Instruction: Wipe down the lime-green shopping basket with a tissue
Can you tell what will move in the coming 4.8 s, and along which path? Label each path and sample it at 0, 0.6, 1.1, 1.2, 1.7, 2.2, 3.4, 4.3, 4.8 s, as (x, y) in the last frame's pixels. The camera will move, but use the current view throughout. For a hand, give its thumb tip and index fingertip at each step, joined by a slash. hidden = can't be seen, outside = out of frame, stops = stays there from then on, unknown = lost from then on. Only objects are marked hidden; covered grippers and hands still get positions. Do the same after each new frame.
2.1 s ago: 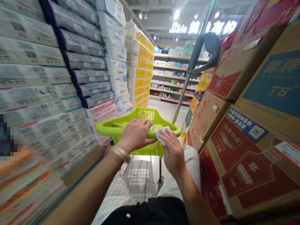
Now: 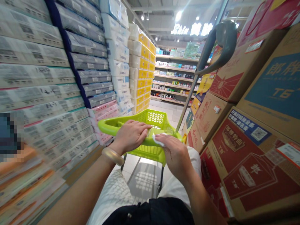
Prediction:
white tissue: (158, 139) (175, 143) (173, 148) (178, 144) (181, 142) (170, 149) (161, 145) (162, 145) (178, 141)
left hand: (148, 130)/(152, 128) (144, 130)/(149, 129) (143, 131)/(148, 130) stops
right hand: (164, 143)/(154, 139) (178, 147)/(171, 141) (177, 153)/(170, 149) (181, 149)/(174, 144) (182, 147)/(177, 141) (174, 154)/(167, 151) (167, 151)/(157, 147) (167, 150)/(157, 144) (180, 145)/(173, 140)

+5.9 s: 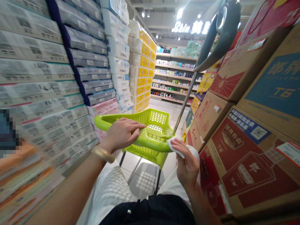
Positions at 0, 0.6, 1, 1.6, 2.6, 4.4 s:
white tissue: (174, 146) (178, 141) (178, 141) (176, 141) (170, 145) (153, 140)
left hand: (140, 130)/(146, 128) (139, 130)/(146, 128) (139, 130)/(145, 128) (144, 119)/(147, 111) (167, 136)/(169, 118) (150, 142)/(147, 142)
right hand: (177, 152)/(172, 147) (180, 143)/(175, 139) (179, 143)/(175, 140) (177, 145)/(173, 141) (170, 147)/(166, 141) (152, 151)/(148, 144)

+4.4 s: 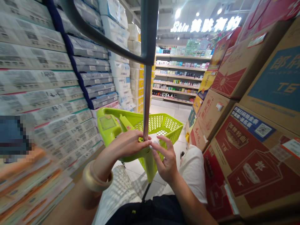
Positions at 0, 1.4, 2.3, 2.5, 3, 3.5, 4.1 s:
white tissue: (155, 140) (153, 142) (151, 144) (153, 143) (151, 155) (150, 157) (159, 146)
left hand: (151, 142)/(150, 143) (146, 142)/(145, 142) (146, 141)/(142, 146) (145, 141)/(141, 147) (145, 141)/(141, 146) (144, 141)/(139, 147) (142, 141)/(138, 147)
right hand: (155, 152)/(150, 144) (158, 145)/(150, 140) (157, 149)/(148, 141) (158, 150)/(150, 142) (153, 160)/(147, 155) (151, 161)/(147, 158) (160, 149)/(153, 144)

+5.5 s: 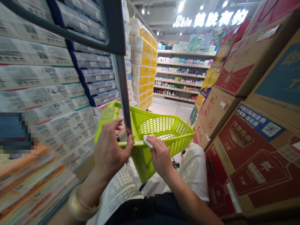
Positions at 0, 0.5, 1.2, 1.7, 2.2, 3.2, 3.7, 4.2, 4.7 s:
white tissue: (148, 141) (154, 139) (153, 143) (154, 140) (155, 140) (159, 140) (150, 144) (155, 140) (155, 140)
left hand: (130, 136)/(124, 120) (145, 149)/(157, 133) (145, 150)/(148, 138) (143, 150)/(145, 145) (146, 147)/(144, 147) (147, 145)/(144, 142) (144, 143)/(143, 142) (147, 143)/(143, 146) (147, 144)/(143, 147)
right hand: (153, 147)/(144, 139) (151, 148)/(144, 140) (158, 148)/(151, 140) (158, 146)/(150, 138) (157, 146)/(150, 138) (160, 145)/(153, 138) (155, 148)/(148, 140) (158, 147)/(152, 139) (157, 146)/(150, 139)

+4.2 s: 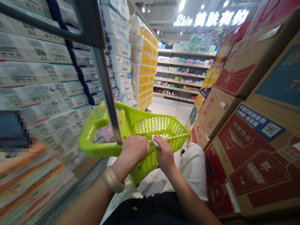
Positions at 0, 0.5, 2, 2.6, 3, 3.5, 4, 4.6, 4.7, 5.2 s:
lime-green wheeled shopping basket: (147, 134) (146, 134) (146, 134) (147, 133) (146, 133) (146, 128) (145, 125) (145, 124) (143, 123) (140, 125)
white tissue: (155, 140) (155, 140) (150, 142) (155, 138) (156, 136) (151, 136) (141, 136) (145, 134) (143, 134) (145, 135)
left hand: (146, 142)/(142, 145) (146, 143)/(143, 146) (146, 143)/(142, 146) (144, 140)/(141, 144) (142, 139)/(138, 142) (141, 137)/(137, 140) (139, 136)/(135, 139) (136, 135)/(134, 138) (135, 134)/(133, 137) (133, 135)/(130, 138)
right hand: (158, 146)/(151, 139) (156, 145)/(150, 138) (155, 146)/(148, 139) (156, 142)/(149, 136) (156, 140)/(149, 135) (153, 140)/(147, 133) (148, 141)/(141, 133) stops

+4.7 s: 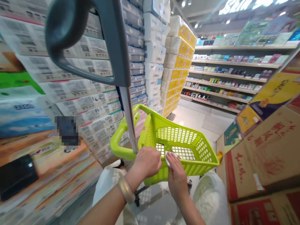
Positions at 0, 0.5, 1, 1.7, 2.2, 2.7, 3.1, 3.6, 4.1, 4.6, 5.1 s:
lime-green wheeled shopping basket: (170, 145) (167, 148) (164, 156) (160, 162) (161, 162) (162, 162) (161, 165) (160, 164) (158, 166) (155, 165) (154, 165)
white tissue: (168, 158) (171, 160) (176, 167) (165, 175) (166, 174) (165, 176) (165, 175) (166, 178) (163, 182) (165, 185) (166, 187)
left hand: (160, 158)/(157, 159) (158, 159)/(154, 160) (155, 170)/(150, 171) (149, 177)/(143, 179) (161, 180)/(159, 180) (160, 180)/(155, 182) (161, 179)/(158, 179) (162, 180)/(157, 181) (157, 180)/(151, 180) (157, 181)/(156, 177) (160, 184)/(160, 181)
right hand: (171, 165)/(165, 154) (173, 167)/(167, 156) (176, 175)/(169, 163) (166, 184)/(157, 171) (171, 183)/(164, 171) (173, 186)/(166, 173) (169, 186)/(161, 173) (171, 189)/(163, 175) (169, 191)/(161, 177) (173, 195)/(164, 182) (173, 198)/(164, 184)

